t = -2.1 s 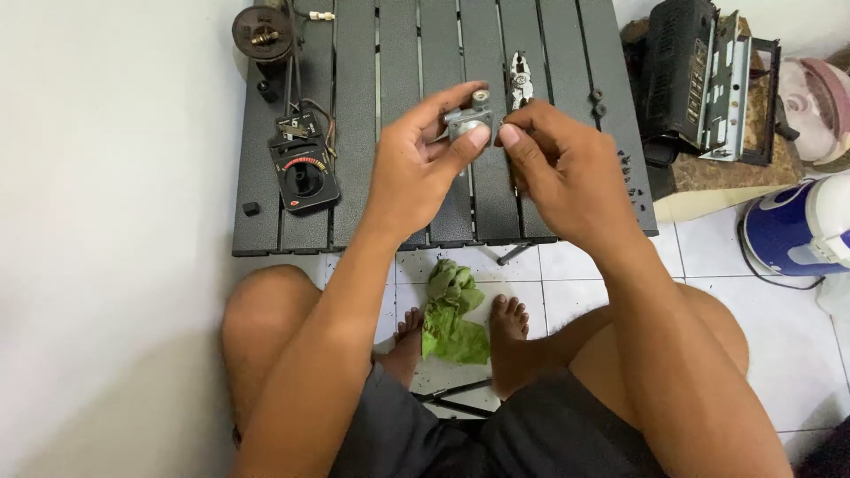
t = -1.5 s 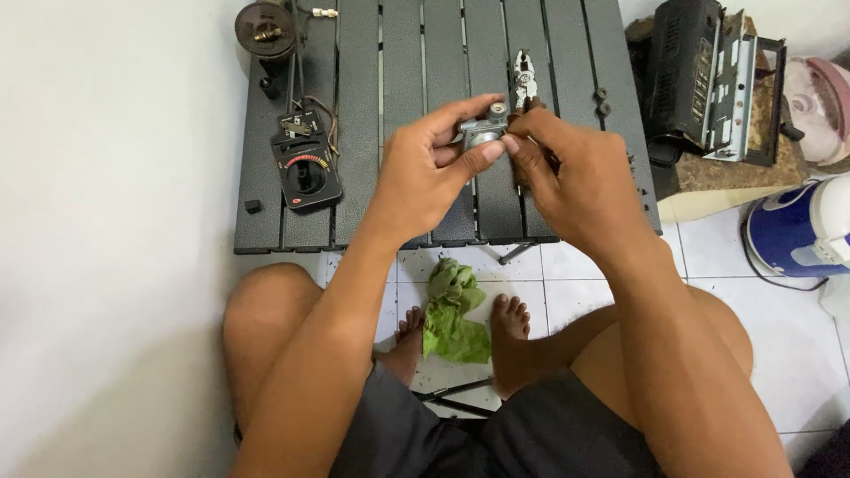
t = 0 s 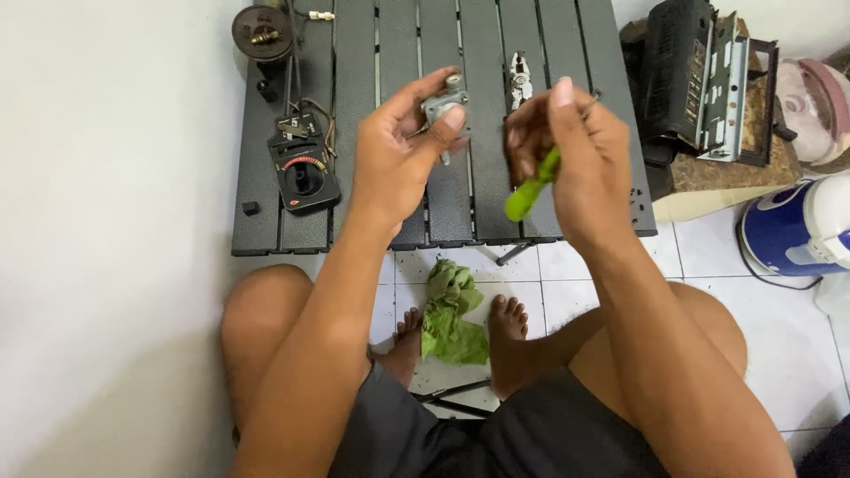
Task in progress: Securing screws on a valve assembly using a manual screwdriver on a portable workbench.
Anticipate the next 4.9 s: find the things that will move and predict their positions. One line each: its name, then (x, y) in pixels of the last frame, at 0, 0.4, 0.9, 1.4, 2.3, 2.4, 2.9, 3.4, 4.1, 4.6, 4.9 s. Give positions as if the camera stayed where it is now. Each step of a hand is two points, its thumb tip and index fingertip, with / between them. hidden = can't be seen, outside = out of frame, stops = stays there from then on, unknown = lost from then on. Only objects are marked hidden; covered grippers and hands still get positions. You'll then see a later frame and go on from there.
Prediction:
small gray metal valve assembly: (445, 108) (421, 99) (404, 87) (417, 92) (410, 92) (410, 93) (410, 98) (410, 102) (426, 121) stops
lime green screwdriver: (539, 177) (502, 175) (490, 151) (483, 158) (479, 152) (475, 148) (477, 144) (482, 159) stops
left hand: (461, 115)/(453, 74) (434, 107)/(424, 65) (426, 97)/(414, 55) (438, 102)/(428, 63) (433, 100)/(423, 61) (433, 100)/(421, 62) (435, 104)/(421, 68) (432, 108)/(421, 75) (439, 129)/(428, 92) stops
right hand: (557, 89)/(515, 129) (475, 154)/(463, 179) (478, 161)/(471, 150) (472, 166)/(468, 149) (466, 168)/(478, 161) (472, 160)/(469, 163) (480, 153)/(474, 160) (466, 183)/(490, 157) (489, 155)/(487, 168) (468, 184)/(483, 160) (475, 163)/(482, 170)

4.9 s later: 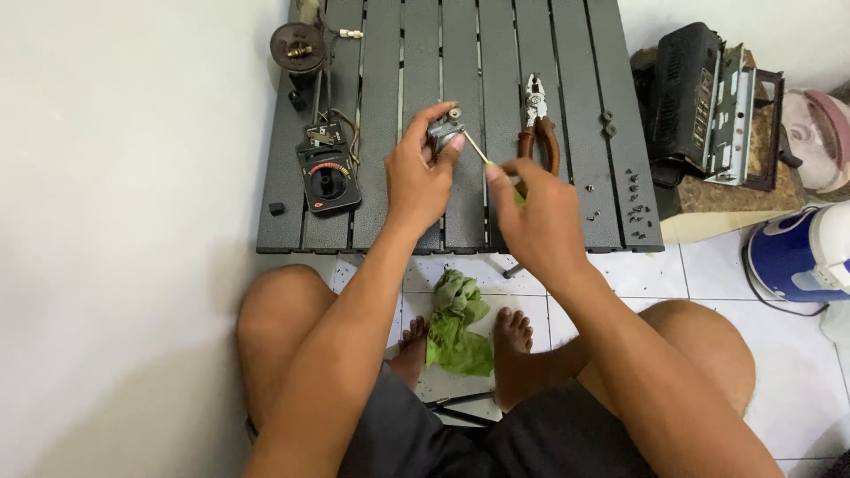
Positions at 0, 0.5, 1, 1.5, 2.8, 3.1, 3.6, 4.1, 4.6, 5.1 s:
small gray metal valve assembly: (446, 130) (447, 127) (446, 126) (447, 129) (450, 129) (450, 130) (453, 129) (493, 135) (501, 131) (503, 125)
lime green screwdriver: (494, 170) (496, 175) (496, 172) (495, 172) (495, 173) (492, 169) (529, 150) (552, 149) stops
left hand: (459, 137)/(450, 102) (461, 133)/(452, 99) (461, 132)/(452, 97) (460, 133)/(453, 100) (460, 136)/(454, 102) (460, 136)/(456, 100) (460, 125)/(451, 102) (491, 156)/(485, 115) (496, 165)/(501, 96) (500, 161)/(489, 107)
right hand: (493, 170)/(498, 176) (491, 186)/(497, 162) (488, 178)/(493, 164) (488, 176)/(478, 151) (486, 173)/(480, 148) (487, 173)/(481, 151) (514, 156)/(509, 151) (512, 143)/(514, 134) (515, 148)/(524, 107) (511, 143)/(524, 109)

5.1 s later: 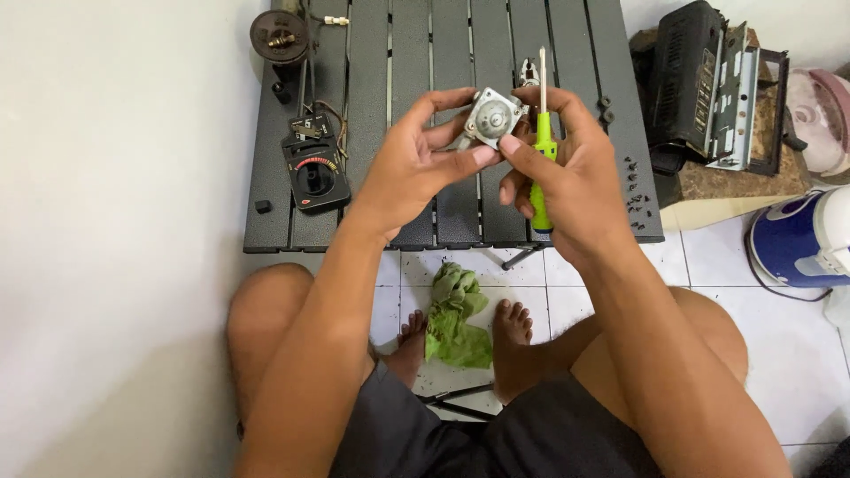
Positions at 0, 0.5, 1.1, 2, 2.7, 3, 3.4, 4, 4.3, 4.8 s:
small gray metal valve assembly: (493, 119) (493, 128) (489, 119) (452, 128) (451, 128) (451, 130) (450, 130) (455, 136) stops
lime green screwdriver: (545, 143) (545, 155) (528, 165) (500, 166) (499, 169) (497, 167) (497, 168) (503, 172) (496, 165) (512, 168)
left hand: (489, 158)/(478, 100) (482, 148)/(490, 104) (479, 140)/(486, 100) (473, 122)/(467, 96) (476, 134)/(474, 105) (474, 134)/(475, 108) (469, 134)/(476, 108) (469, 143)/(474, 116) (472, 137)/(476, 115) (477, 139)/(484, 119)
right hand: (501, 139)/(515, 102) (521, 125)/(505, 116) (507, 136)/(500, 133) (488, 175)/(483, 148) (495, 175)/(478, 142) (495, 176)/(480, 142) (493, 175)/(478, 142) (491, 174)/(484, 147) (503, 164)/(500, 160) (485, 166)/(533, 130)

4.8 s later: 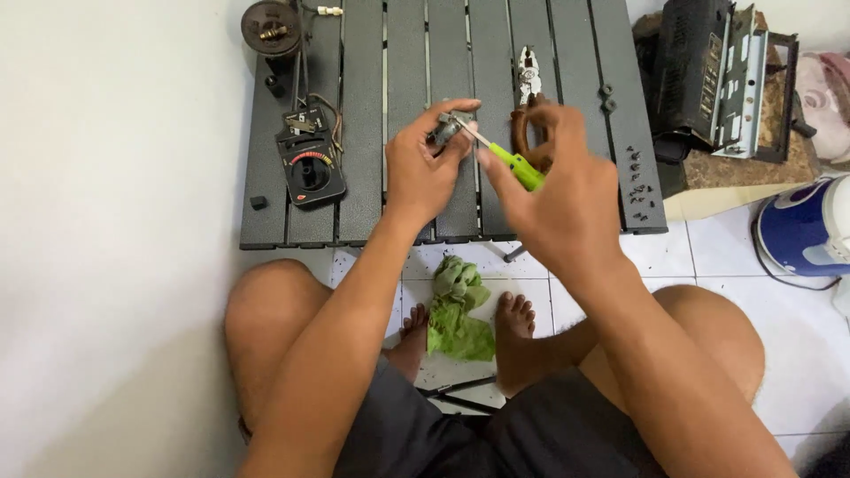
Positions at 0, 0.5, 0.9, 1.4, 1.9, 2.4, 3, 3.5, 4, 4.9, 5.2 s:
lime green screwdriver: (509, 159) (509, 156) (507, 156) (508, 157) (497, 155) (516, 158) (516, 154) (597, 178) (619, 159) (650, 131) (658, 156)
right hand: (481, 158)/(530, 119) (497, 165)/(527, 156) (493, 170)/(526, 156) (491, 155)/(527, 159) (512, 145)/(524, 195) (499, 149)/(523, 165) (512, 160)/(513, 144) (578, 135)/(559, 125) (624, 163)/(615, 162) (609, 144)/(610, 148) (617, 180)/(611, 178)

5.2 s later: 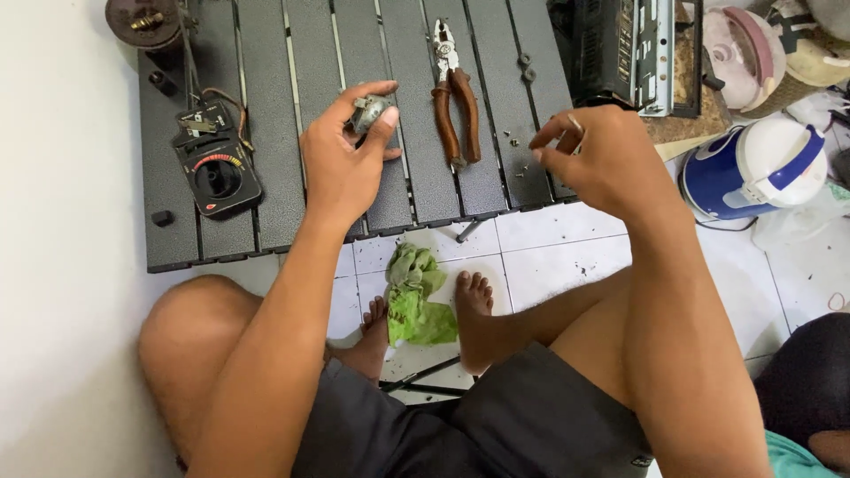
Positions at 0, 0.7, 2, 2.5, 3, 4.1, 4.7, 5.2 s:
small gray metal valve assembly: (371, 113) (369, 112) (392, 139) (396, 140) (393, 134) (334, 99) (324, 92) (291, 99)
lime green screwdriver: (575, 125) (558, 127) (484, 117) (486, 113) (488, 110) (439, 148) (406, 129) (371, 145)
left hand: (395, 115)/(397, 90) (393, 110)/(393, 89) (425, 150)/(429, 119) (429, 152)/(434, 124) (427, 145)/(431, 114) (358, 98)/(355, 68) (343, 90)/(340, 60) (313, 99)/(312, 69)
right hand: (540, 153)/(536, 152) (531, 154)/(531, 155) (402, 123)/(409, 126) (407, 127)/(416, 127) (409, 124)/(418, 124) (397, 120)/(392, 152) (402, 153)/(388, 112) (363, 169)/(342, 113)

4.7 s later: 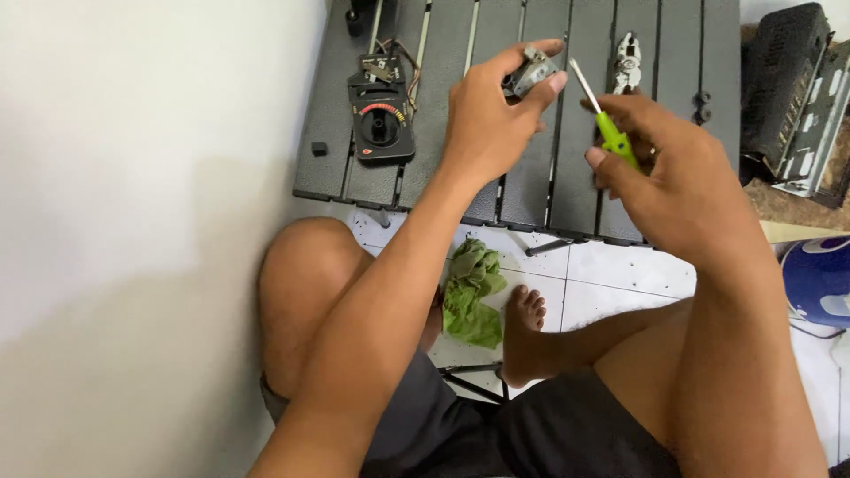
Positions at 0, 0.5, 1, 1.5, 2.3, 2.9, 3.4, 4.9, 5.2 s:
small gray metal valve assembly: (534, 73) (515, 71) (522, 60) (545, 84) (549, 84) stops
lime green screwdriver: (610, 133) (583, 139) (589, 125) (606, 139) stops
left hand: (560, 76)/(562, 46) (544, 78)/(549, 47) (551, 65)/(556, 31) (579, 85)/(585, 64) (582, 86)/(583, 66) (577, 91)/(586, 65) (577, 90)/(584, 64) (576, 94)/(590, 61) (581, 95)/(596, 62)
right hand: (599, 156)/(593, 110) (568, 160)/(560, 99) (575, 156)/(571, 89) (603, 160)/(600, 131) (606, 157)/(605, 130) (608, 157)/(607, 130) (610, 156)/(609, 123) (603, 148)/(612, 132) (599, 150)/(623, 139)

